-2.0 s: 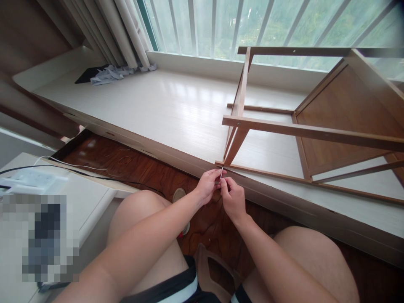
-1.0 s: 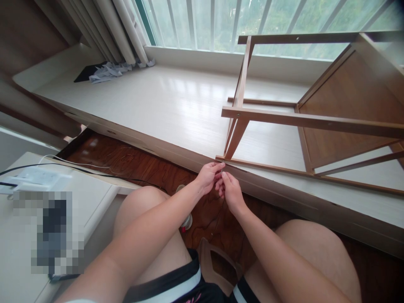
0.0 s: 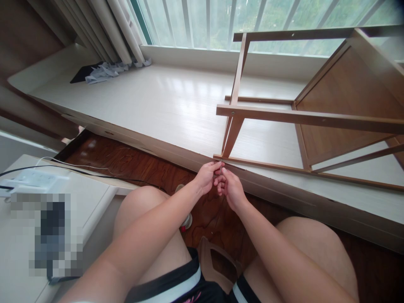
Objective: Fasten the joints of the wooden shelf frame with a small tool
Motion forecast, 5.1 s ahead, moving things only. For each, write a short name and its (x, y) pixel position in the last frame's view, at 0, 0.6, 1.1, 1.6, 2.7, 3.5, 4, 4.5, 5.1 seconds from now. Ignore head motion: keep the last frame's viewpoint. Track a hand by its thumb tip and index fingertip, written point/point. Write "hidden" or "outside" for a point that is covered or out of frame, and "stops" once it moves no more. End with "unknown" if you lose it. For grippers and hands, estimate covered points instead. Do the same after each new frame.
small metal hex key: (222, 169) (220, 171) (220, 171) (220, 171) (218, 169) (219, 167) (219, 168) (226, 174) (225, 178)
left hand: (223, 163)/(224, 165) (223, 162)/(221, 168) (226, 165)/(226, 167) (224, 162)/(224, 166) (224, 162)/(220, 166) (223, 161)/(223, 166) (223, 161)/(225, 167) (228, 168)/(229, 172) (228, 171)/(230, 174)

